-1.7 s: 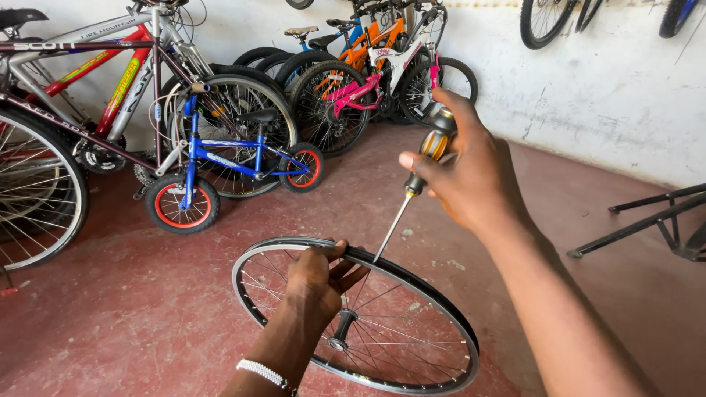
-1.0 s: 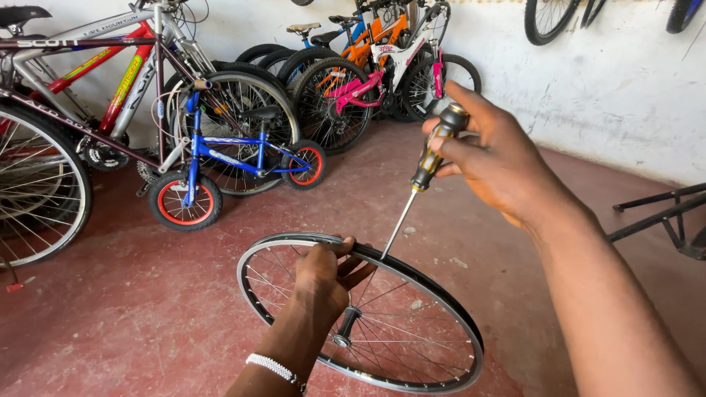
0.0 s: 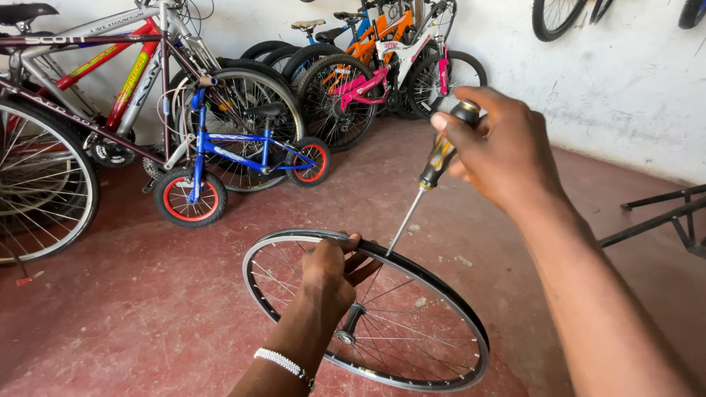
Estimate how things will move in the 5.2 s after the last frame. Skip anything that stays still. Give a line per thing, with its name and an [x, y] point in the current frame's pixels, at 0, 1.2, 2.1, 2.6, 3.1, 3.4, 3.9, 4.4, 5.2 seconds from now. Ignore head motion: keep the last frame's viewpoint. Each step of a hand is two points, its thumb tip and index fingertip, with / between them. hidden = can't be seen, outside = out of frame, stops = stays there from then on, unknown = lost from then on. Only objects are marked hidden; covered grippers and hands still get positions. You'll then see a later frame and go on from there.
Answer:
right hand: [440, 126]/[459, 93] [441, 120]/[477, 92] [437, 119]/[479, 92] [438, 122]/[485, 96] [432, 123]/[458, 90] [441, 137]/[458, 104] [437, 124]/[453, 108] [452, 122]/[454, 106] [449, 124]/[448, 93]

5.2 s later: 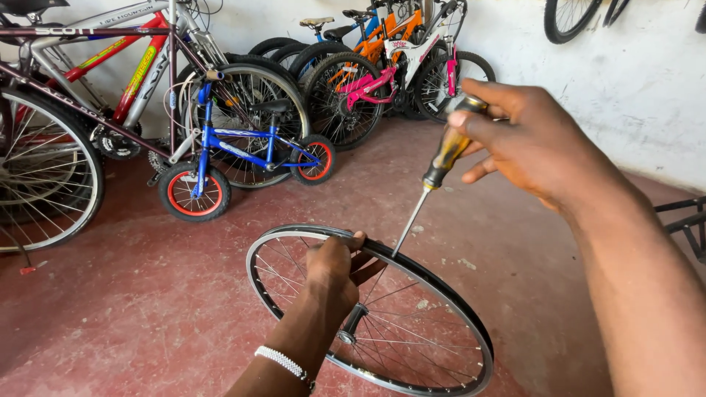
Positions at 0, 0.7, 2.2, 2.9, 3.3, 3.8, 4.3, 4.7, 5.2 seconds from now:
left hand: [355, 234]/[359, 235] [352, 233]/[356, 236] [347, 237]/[340, 240] [349, 235]/[350, 237] stops
right hand: [458, 122]/[457, 91] [433, 119]/[455, 94] [432, 115]/[457, 74] [450, 127]/[465, 81] [433, 138]/[452, 100] [426, 155]/[443, 83] [415, 154]/[460, 105] [437, 133]/[452, 72] [425, 124]/[455, 92]

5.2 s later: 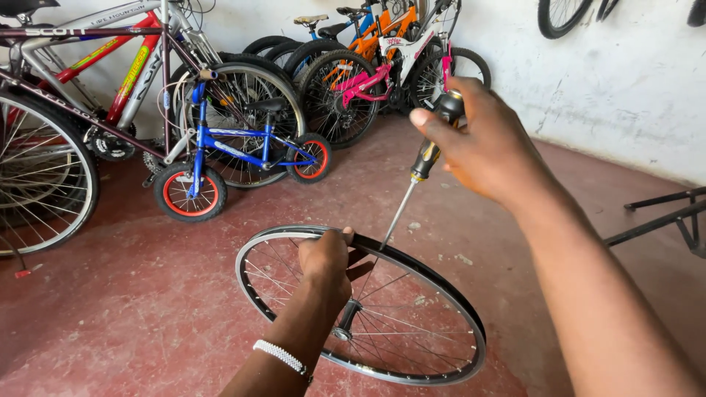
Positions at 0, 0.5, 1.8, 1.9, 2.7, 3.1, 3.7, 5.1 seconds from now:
black and yellow screwdriver: [420, 171] [420, 168] [426, 173] [427, 172] [436, 293] [436, 293] [435, 295] [439, 299]
left hand: [344, 234]/[347, 234] [344, 228]/[351, 233] [350, 231]/[354, 234] [349, 229]/[354, 233] [325, 224]/[338, 240] [369, 249]/[365, 246] stops
right hand: [419, 120]/[450, 87] [422, 130]/[438, 93] [412, 141]/[457, 126] [412, 134]/[454, 125] [391, 263]/[399, 256] [392, 258]/[403, 258] stops

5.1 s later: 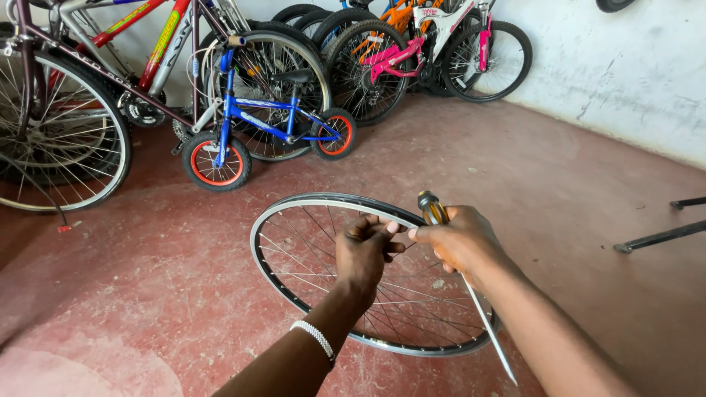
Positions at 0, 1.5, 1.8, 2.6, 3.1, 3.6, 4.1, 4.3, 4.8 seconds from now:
bicycle wheel without tire: [373, 275] [385, 282] [384, 280] [376, 270] [381, 271] [384, 270] [384, 283] [390, 284] [389, 290]
black and yellow screwdriver: [464, 278] [498, 281] [496, 275] [475, 178] [466, 176] [457, 181] [464, 138] [470, 136] [473, 141]
left hand: [393, 225]/[390, 223] [393, 239]/[398, 242] [404, 244]/[403, 236] [376, 231]/[396, 236] [379, 232]/[401, 237] [384, 233]/[404, 235] [408, 223]/[422, 229] stops
right hand: [412, 234]/[431, 238] [432, 256]/[450, 251] [429, 238]/[446, 246] [504, 148]/[501, 120] [486, 156]/[491, 123] [453, 171]/[494, 136] [466, 114]/[509, 4] [462, 99]/[504, 7] [503, 88]/[504, 28]

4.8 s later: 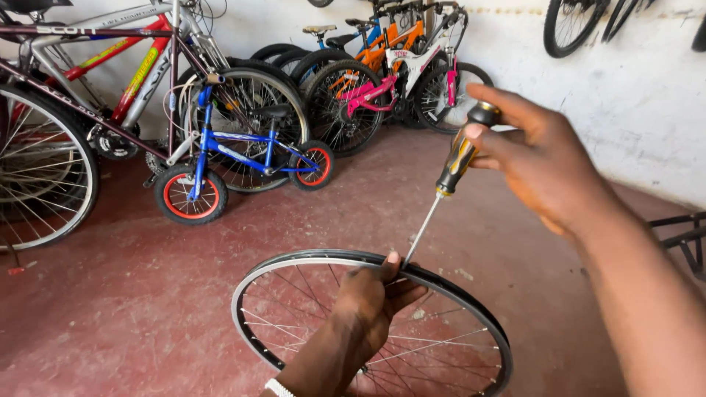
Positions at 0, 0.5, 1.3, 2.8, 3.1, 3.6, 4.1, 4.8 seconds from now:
right hand: [470, 140]/[467, 87] [445, 156]/[447, 89] [457, 160]/[451, 98] [437, 164]/[478, 121] [438, 166]/[465, 97] [432, 153]/[459, 119] [429, 152]/[460, 127] [461, 154]/[473, 96]

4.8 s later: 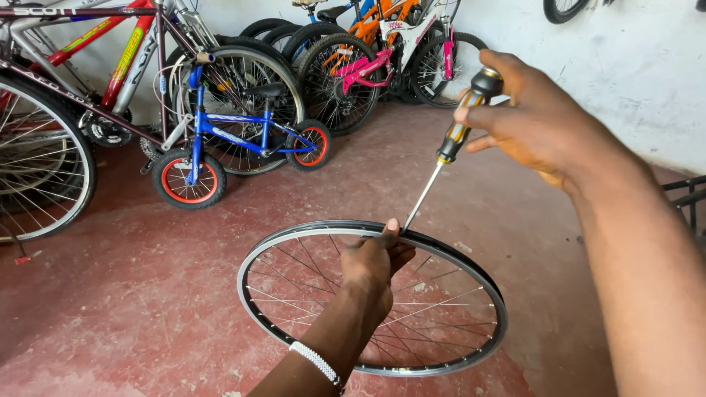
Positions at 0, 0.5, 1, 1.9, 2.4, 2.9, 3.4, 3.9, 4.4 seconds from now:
bicycle wheel without tire: [372, 299] [376, 300] [373, 300] [372, 301] [371, 299] [371, 300] [382, 293] [367, 302] [355, 284]
black and yellow screwdriver: [447, 152] [435, 154] [436, 152] [438, 159] [438, 157] [438, 157] [443, 146] [455, 165] [445, 166]
left hand: [391, 225]/[398, 232] [396, 227]/[403, 235] [396, 226]/[402, 234] [390, 223]/[385, 238] [389, 220]/[386, 235] [390, 221]/[385, 234] [400, 223]/[406, 230] [379, 222]/[370, 232] [351, 231]/[347, 232]
right hand: [463, 117]/[474, 56] [437, 126]/[443, 53] [439, 134]/[453, 67] [430, 135]/[471, 105] [428, 141]/[463, 121] [435, 150]/[439, 134] [435, 135]/[473, 83] [461, 132]/[506, 110] [452, 142]/[482, 99]

